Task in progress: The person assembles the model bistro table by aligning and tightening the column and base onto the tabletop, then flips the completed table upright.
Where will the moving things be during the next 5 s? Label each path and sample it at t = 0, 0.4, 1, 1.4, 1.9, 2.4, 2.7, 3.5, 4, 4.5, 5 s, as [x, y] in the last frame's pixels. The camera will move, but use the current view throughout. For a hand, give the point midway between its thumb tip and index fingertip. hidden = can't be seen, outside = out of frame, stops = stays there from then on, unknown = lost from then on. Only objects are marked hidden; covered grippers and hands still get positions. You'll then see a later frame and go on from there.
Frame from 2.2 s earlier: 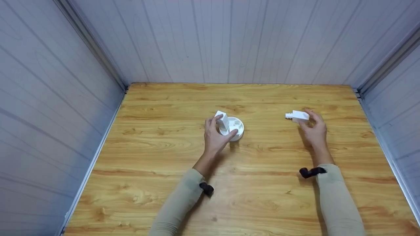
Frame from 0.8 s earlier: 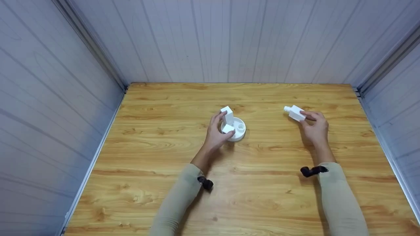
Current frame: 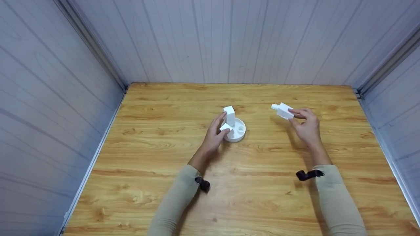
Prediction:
white square leg with threaded tip: [283, 111] [273, 111] [255, 117] [248, 119] [247, 124] [243, 126] [242, 124] [241, 125] [239, 127] [241, 124] [239, 122]
right hand: [287, 113] [277, 114] [259, 116] [252, 118] [247, 122] [242, 122] [241, 121] [240, 122] [237, 124] [238, 121] [239, 118]

